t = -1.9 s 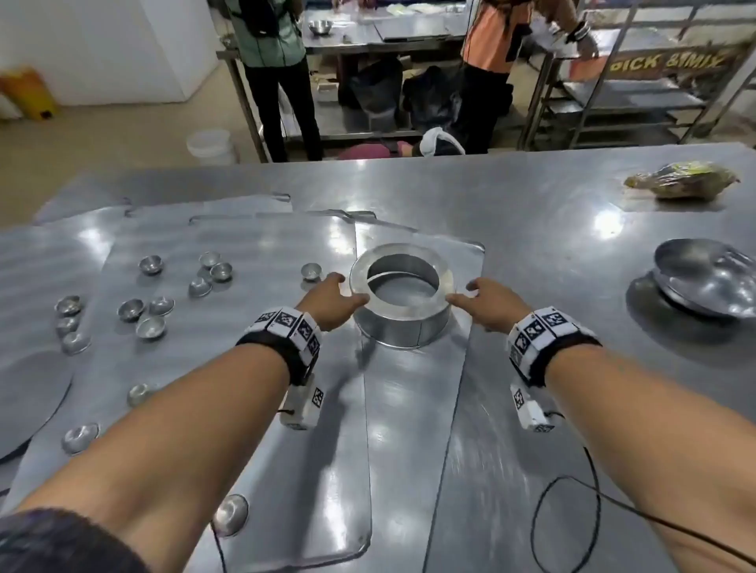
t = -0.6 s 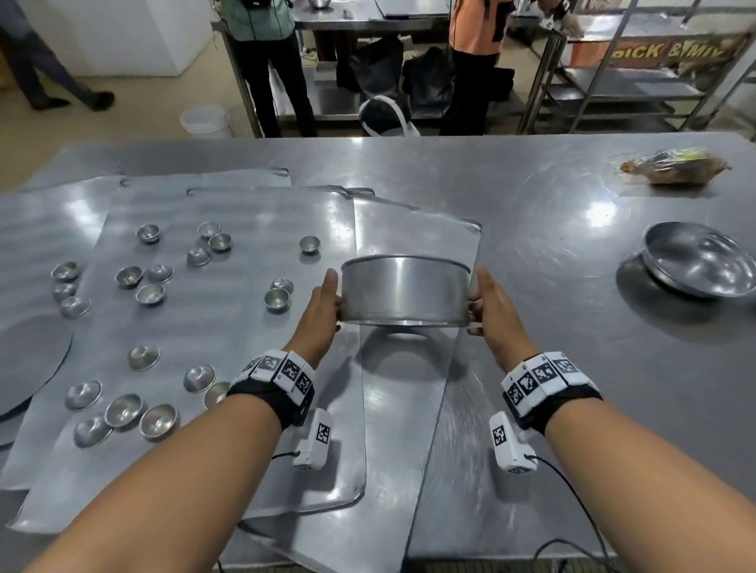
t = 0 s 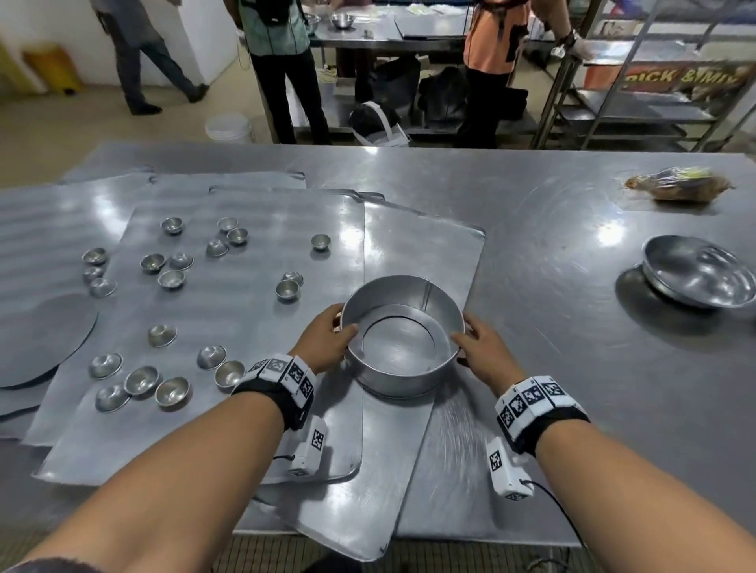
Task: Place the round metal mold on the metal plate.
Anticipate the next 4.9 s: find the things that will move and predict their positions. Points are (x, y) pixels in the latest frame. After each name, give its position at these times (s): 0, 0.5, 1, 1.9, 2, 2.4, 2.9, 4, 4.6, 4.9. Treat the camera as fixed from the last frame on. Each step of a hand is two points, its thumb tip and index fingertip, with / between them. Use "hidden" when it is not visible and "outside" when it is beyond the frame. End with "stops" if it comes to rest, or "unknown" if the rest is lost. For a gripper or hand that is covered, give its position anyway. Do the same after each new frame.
round metal ring mold: (402, 334) (400, 326) (400, 326) (400, 326) (400, 326) (400, 326) (400, 326) (400, 326) (401, 358) (401, 340)
flat round metal plate: (41, 339) (41, 339) (41, 339) (43, 333) (44, 331) (48, 341) outside (245, 276) (385, 306) (399, 326)
left hand: (356, 327)/(354, 312) (293, 304)/(290, 306) (26, 335)/(29, 337) outside outside outside outside (178, 272)/(179, 253) (343, 282)/(344, 260) (368, 303)/(368, 286)
right hand: (451, 333)/(445, 315) (377, 281)/(380, 281) (99, 301)/(121, 297) (77, 327)/(89, 315) (74, 325)/(84, 313) (67, 319)/(67, 310) (33, 283)/(47, 285) (256, 255)/(269, 247) (455, 311)/(461, 296) (463, 328)/(460, 314)

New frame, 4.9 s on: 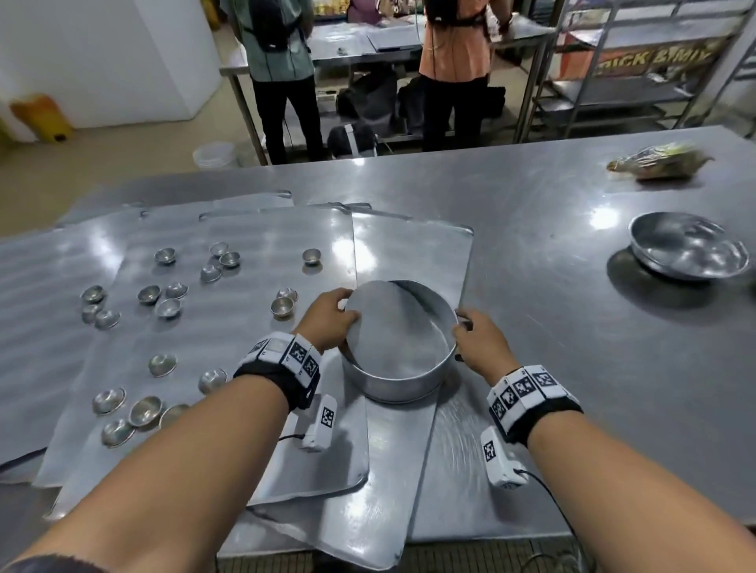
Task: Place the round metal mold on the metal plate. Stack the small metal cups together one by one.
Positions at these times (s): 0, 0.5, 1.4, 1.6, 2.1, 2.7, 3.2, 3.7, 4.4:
round metal ring mold: (399, 345) (397, 344) (518, 351) (515, 355) (517, 353) (537, 353) stops
flat round metal plate: (395, 331) (398, 345) (526, 359) (525, 362) (525, 361) (522, 353) stops
left hand: (360, 311)/(358, 295) (358, 322)/(343, 296) (474, 350)/(478, 323) (477, 346)/(475, 326) (475, 344)/(468, 325) (295, 349)/(293, 352) (169, 413)/(164, 399) (191, 423)/(181, 406) (165, 416)/(174, 409)
right hand: (455, 326)/(453, 312) (454, 324)/(448, 316) (603, 366)/(588, 360) (600, 373)/(586, 358) (592, 367)/(595, 357) (366, 335)/(371, 331) (219, 401)/(226, 373) (222, 406)/(229, 373) (206, 398)/(220, 375)

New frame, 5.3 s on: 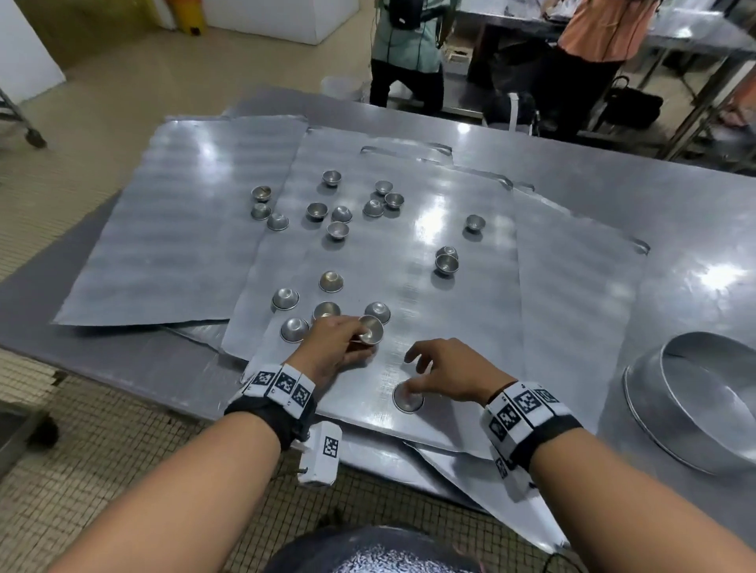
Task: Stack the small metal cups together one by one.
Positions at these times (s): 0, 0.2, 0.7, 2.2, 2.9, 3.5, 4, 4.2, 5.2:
small metal cup: (370, 330) (377, 335) (366, 341) (315, 325) (313, 324) (320, 326) (309, 324) (304, 321) (278, 329)
small metal cup: (408, 397) (410, 395) (419, 358) hidden hidden hidden hidden hidden hidden
small metal cup: (377, 312) (377, 312) (377, 312) (377, 312) (378, 316) (381, 329) (364, 317) (321, 313) hidden
left hand: (370, 330)/(373, 332) (376, 335)/(378, 336) (363, 342)/(366, 340) (308, 329)/(317, 321) (318, 333)/(318, 319) (326, 334)/(326, 321) (311, 324)/(317, 315) (295, 317)/(309, 316) (278, 332)/(283, 324)
right hand: (402, 386)/(405, 363) (407, 415)/(399, 383) (409, 371)/(412, 348) (303, 346)/(320, 304) (371, 321)/(378, 298) (367, 339)/(380, 308) (345, 332)/(359, 306) (304, 332)/(317, 300) (319, 328)/(325, 298)

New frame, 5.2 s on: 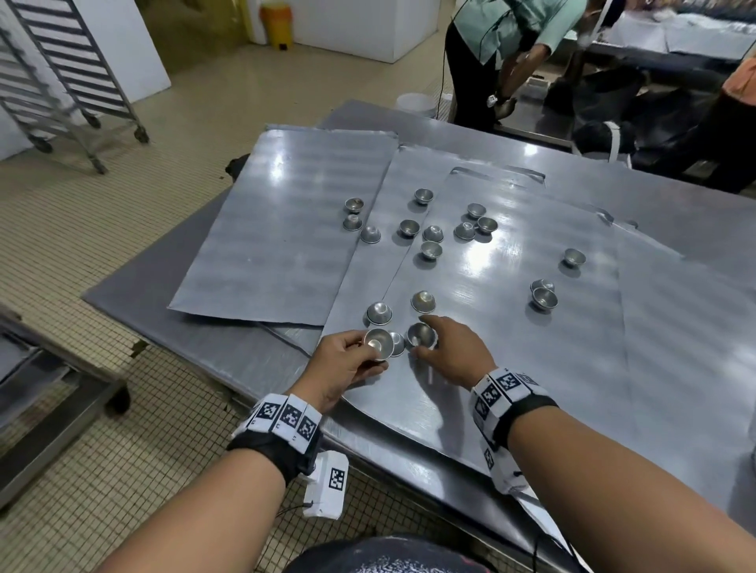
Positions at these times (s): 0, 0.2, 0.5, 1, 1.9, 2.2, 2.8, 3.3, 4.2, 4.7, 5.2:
small metal cup: (378, 344) (380, 344) (378, 340) (379, 338) (355, 344) (355, 340) (367, 340) (368, 339) (341, 337) (338, 322) (356, 326)
small metal cup: (422, 337) (425, 340) (436, 334) (386, 336) hidden hidden hidden hidden hidden hidden hidden
small metal cup: (396, 344) (396, 344) (396, 344) (396, 344) (396, 345) (403, 341) (420, 349) (378, 335) hidden hidden hidden
small metal cup: (378, 313) (378, 313) (378, 313) (378, 313) (378, 313) (378, 313) (378, 313) (378, 313) (377, 312) (383, 309) (398, 327)
left hand: (379, 347)/(383, 339) (383, 350)/(384, 340) (380, 343)/(384, 336) (358, 331)/(375, 331) (358, 347)/(358, 340) (358, 342)/(359, 335) (370, 345)/(372, 338) (356, 334)/(369, 337) (343, 338)/(347, 336) (340, 323)/(343, 321) (358, 326)/(360, 323)
right hand: (414, 348)/(420, 317) (416, 349)/(421, 330) (425, 342)/(431, 327) (373, 349)/(380, 318) (393, 355)/(396, 340) (399, 353)/(400, 335) (408, 360)/(419, 334) (365, 349)/(375, 320) (375, 319)/(375, 290) (381, 321)/(381, 296) (390, 340)/(397, 313)

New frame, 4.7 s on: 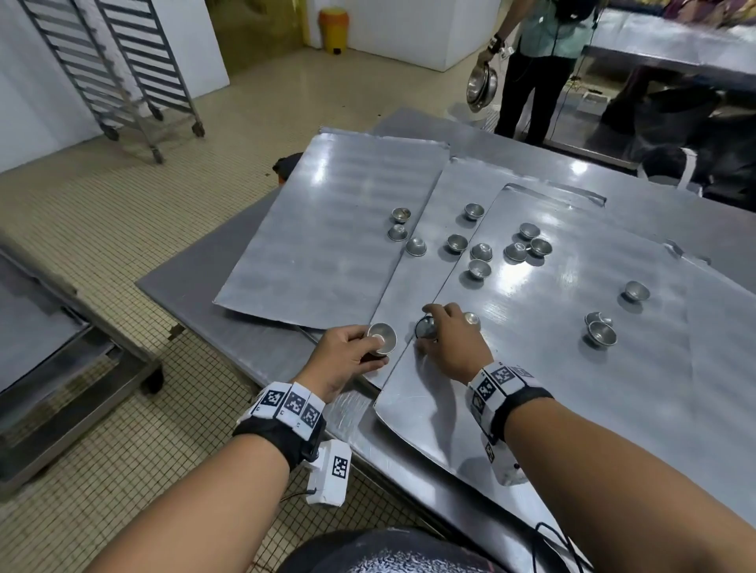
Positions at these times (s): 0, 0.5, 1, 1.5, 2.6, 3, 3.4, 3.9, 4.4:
small metal cup: (380, 338) (398, 343) (407, 343) (416, 337) (416, 331) (419, 335) (423, 336) (433, 331) (486, 334)
small metal cup: (426, 327) (441, 349) (441, 334) (419, 335) hidden hidden hidden hidden hidden
small metal cup: (471, 320) (471, 320) (471, 320) (471, 320) (473, 329) (477, 344) (483, 345) (441, 329) hidden
left hand: (383, 339)/(386, 337) (401, 344)/(402, 341) (407, 345)/(412, 341) (414, 335)/(418, 335) (416, 330)/(417, 328) (419, 334)/(419, 332) (424, 339)/(424, 334) (425, 328)/(435, 332) (485, 335)/(486, 335)
right hand: (423, 340)/(425, 313) (432, 362)/(440, 333) (425, 349)/(436, 324) (402, 358)/(416, 321) (465, 340)/(474, 322) (462, 351)/(471, 331) (470, 354)/(478, 347) (424, 343)/(437, 314) (535, 345)/(541, 346)

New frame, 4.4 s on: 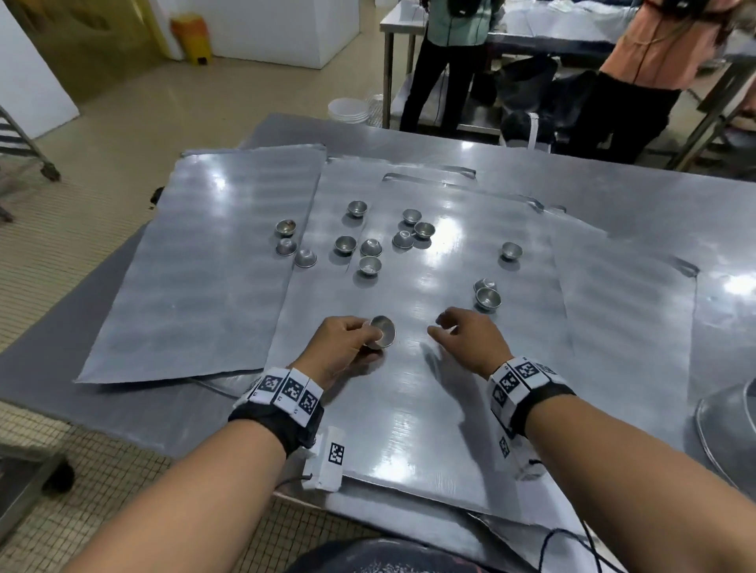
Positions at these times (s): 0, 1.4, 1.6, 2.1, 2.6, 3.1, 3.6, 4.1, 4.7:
small metal cup: (380, 332) (413, 341) (404, 342) (390, 339) (408, 338) (432, 329) (429, 330) (436, 332) (438, 331)
small metal cup: (487, 300) (477, 327) (463, 324) (404, 335) (411, 336) hidden hidden hidden hidden
small metal cup: (486, 287) (486, 287) (486, 287) (486, 287) (486, 287) (486, 287) (488, 291) (483, 307) (477, 316)
left hand: (379, 333)/(382, 332) (414, 347)/(414, 343) (404, 348)/(405, 343) (391, 343)/(393, 346) (405, 337)/(406, 340) (430, 329)/(429, 330) (426, 329)/(427, 330) (434, 332)/(434, 331) (436, 331)/(438, 331)
right hand: (430, 328)/(437, 326) (473, 334)/(482, 331) (451, 334)/(462, 327) (388, 347)/(400, 322) (406, 346)/(416, 317) (493, 300)/(500, 290) (488, 295)/(488, 287) (484, 305)/(486, 299) (479, 314)/(477, 308)

